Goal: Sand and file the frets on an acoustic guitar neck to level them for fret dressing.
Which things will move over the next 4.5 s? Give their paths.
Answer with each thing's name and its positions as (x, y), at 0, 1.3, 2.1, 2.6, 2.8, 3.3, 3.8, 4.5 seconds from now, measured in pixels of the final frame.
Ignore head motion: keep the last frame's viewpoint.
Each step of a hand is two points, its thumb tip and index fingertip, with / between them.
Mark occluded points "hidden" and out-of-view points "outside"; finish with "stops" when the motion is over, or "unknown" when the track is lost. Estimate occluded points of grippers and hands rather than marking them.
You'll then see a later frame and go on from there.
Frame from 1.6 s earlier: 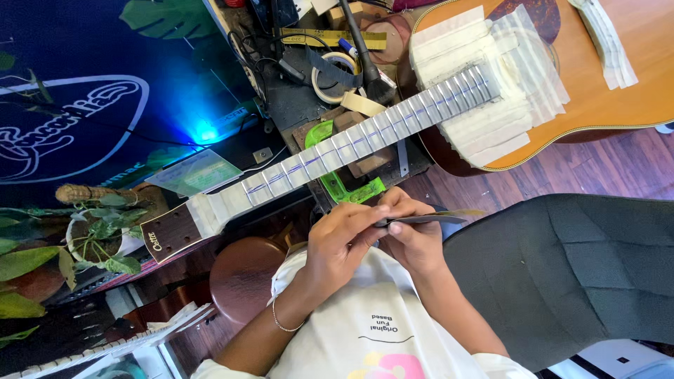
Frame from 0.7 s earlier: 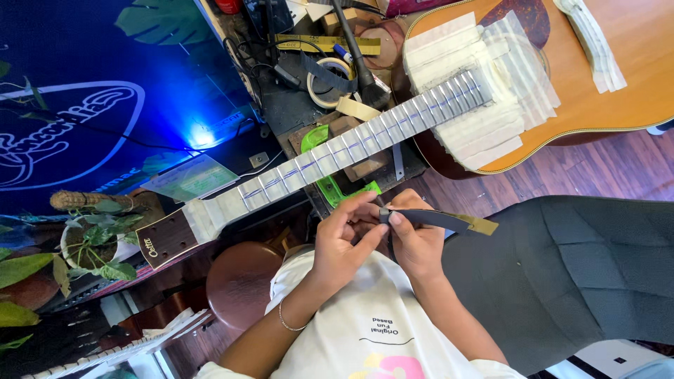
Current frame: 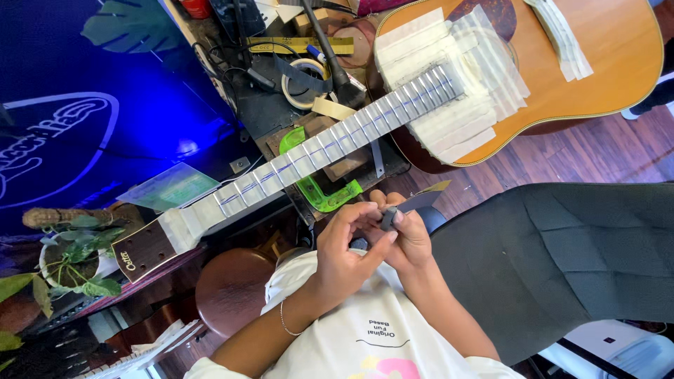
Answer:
gray sandpaper strip with yellow backing, folded over a small file: (414, 203) (367, 176) (341, 169) (329, 153) (340, 173) (342, 171) (343, 169) (321, 140)
left hand: (394, 234)/(372, 203) (308, 184)/(284, 140) (294, 190)/(292, 147) (293, 197)/(293, 150) (295, 195)/(294, 151) (297, 195)/(294, 150) (296, 193)/(294, 148) (293, 187)/(291, 144)
right hand: (390, 215)/(390, 213) (335, 162)/(341, 157) (328, 156)/(332, 150) (318, 139)/(321, 132) (327, 154)/(331, 149) (327, 153)/(331, 152) (326, 152)/(332, 150) (329, 149)/(322, 135)

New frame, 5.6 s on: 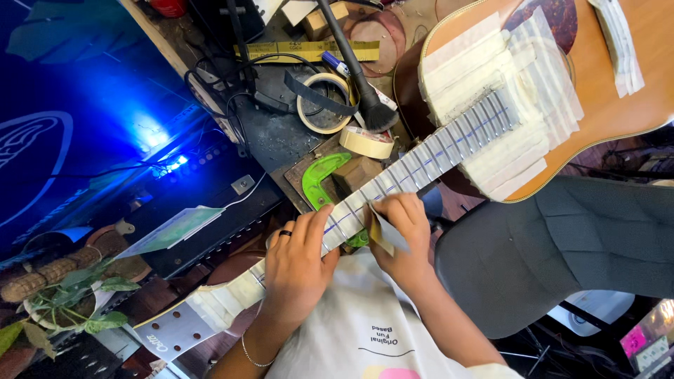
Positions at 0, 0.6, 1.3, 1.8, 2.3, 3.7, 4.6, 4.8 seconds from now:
gray sandpaper strip with yellow backing, folded over a small file: (384, 231) (395, 253) (383, 224) (385, 240) (398, 247) (465, 229) (511, 237) (517, 240)
left hand: (335, 252)/(330, 206) (335, 249)/(330, 207) (333, 247)/(331, 205) (334, 251)/(329, 206) (333, 251)/(329, 207) (372, 247)/(355, 217) (490, 258)/(485, 254) (487, 262)/(467, 239)
right hand: (370, 212)/(373, 211) (376, 222)/(383, 226) (367, 209)/(375, 210) (377, 239)/(379, 219) (377, 222)/(383, 223) (424, 236)/(430, 244) (475, 237)/(466, 235) (482, 239)/(476, 237)

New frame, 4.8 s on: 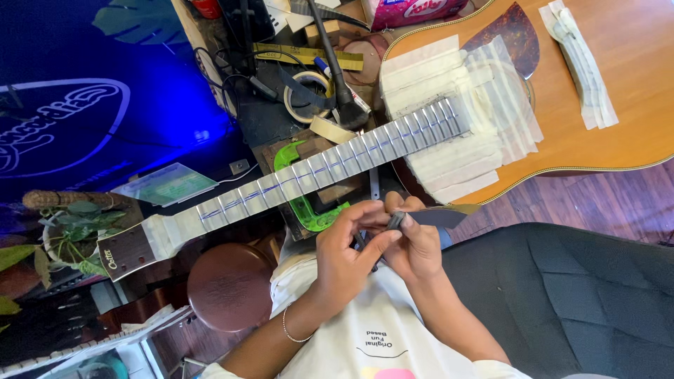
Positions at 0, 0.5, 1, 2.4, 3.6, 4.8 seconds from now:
gray sandpaper strip with yellow backing, folded over a small file: (430, 217) (413, 213) (418, 218) (408, 211) (320, 185) (307, 184)
left hand: (393, 228)/(375, 200) (375, 229)/(361, 218) (381, 230)/(369, 221) (367, 226)/(358, 209) (296, 194)/(296, 156) (296, 198)/(294, 155)
right hand: (404, 215)/(399, 214) (383, 215)/(382, 214) (387, 219)/(384, 218) (376, 217)/(372, 209) (305, 171)/(310, 177) (299, 166)/(306, 168)

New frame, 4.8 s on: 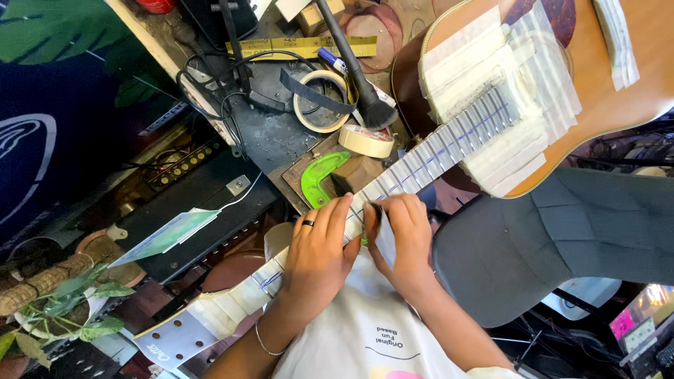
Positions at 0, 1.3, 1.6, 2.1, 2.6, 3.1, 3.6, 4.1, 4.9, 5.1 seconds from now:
gray sandpaper strip with yellow backing, folded over a small file: (382, 232) (363, 206) (380, 243) (377, 242) (384, 245) (382, 244) (368, 219) (357, 203) (378, 227) (374, 218)
right hand: (365, 212)/(374, 213) (355, 194)/(368, 193) (374, 221)/(379, 212) (369, 211)/(379, 211) (377, 210)/(384, 217) (372, 210)/(380, 213) (357, 204)/(372, 201) (362, 190)/(372, 191) (366, 210)/(379, 210) (361, 208)/(376, 203)

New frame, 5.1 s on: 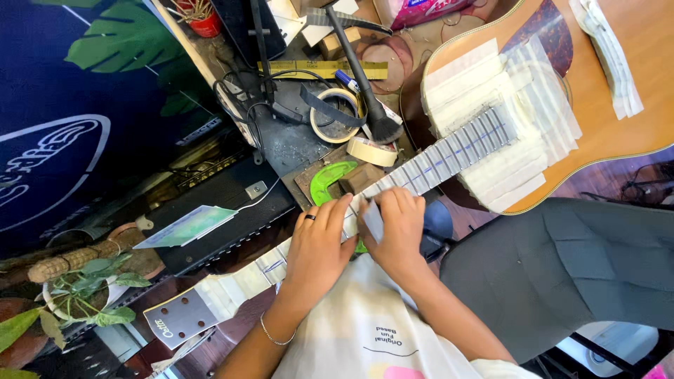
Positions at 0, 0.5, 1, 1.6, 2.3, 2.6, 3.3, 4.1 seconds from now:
gray sandpaper strip with yellow backing, folded over a small file: (372, 220) (379, 234) (384, 240) (382, 242) (367, 220) (406, 267) (382, 256) (351, 232)
right hand: (360, 209)/(374, 206) (369, 215)/(379, 217) (370, 224)/(381, 223) (372, 221)/(381, 223) (359, 207)/(374, 205) (388, 229)/(394, 225) (380, 221)/(383, 220) (368, 200)/(367, 199)

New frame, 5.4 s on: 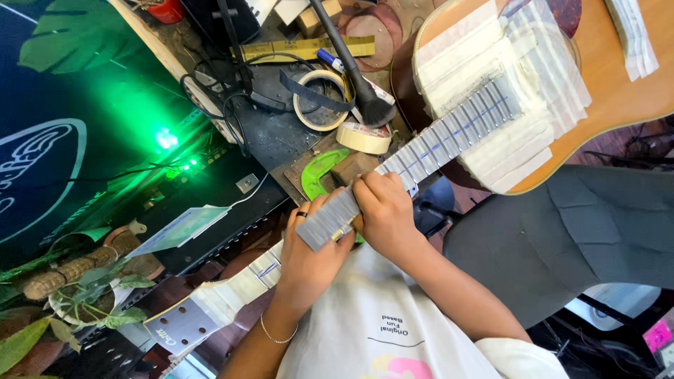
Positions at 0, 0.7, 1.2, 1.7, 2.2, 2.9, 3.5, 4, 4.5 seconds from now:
gray sandpaper strip with yellow backing, folded over a small file: (330, 218) (370, 257) (367, 254) (365, 250) (364, 248) (352, 239) (374, 258) stops
right hand: (356, 190)/(354, 188) (379, 217)/(377, 216) (376, 213)/(376, 212) (375, 214)/(375, 212) (371, 213)/(373, 210) (364, 202)/(362, 198) (379, 218)/(376, 213) stops

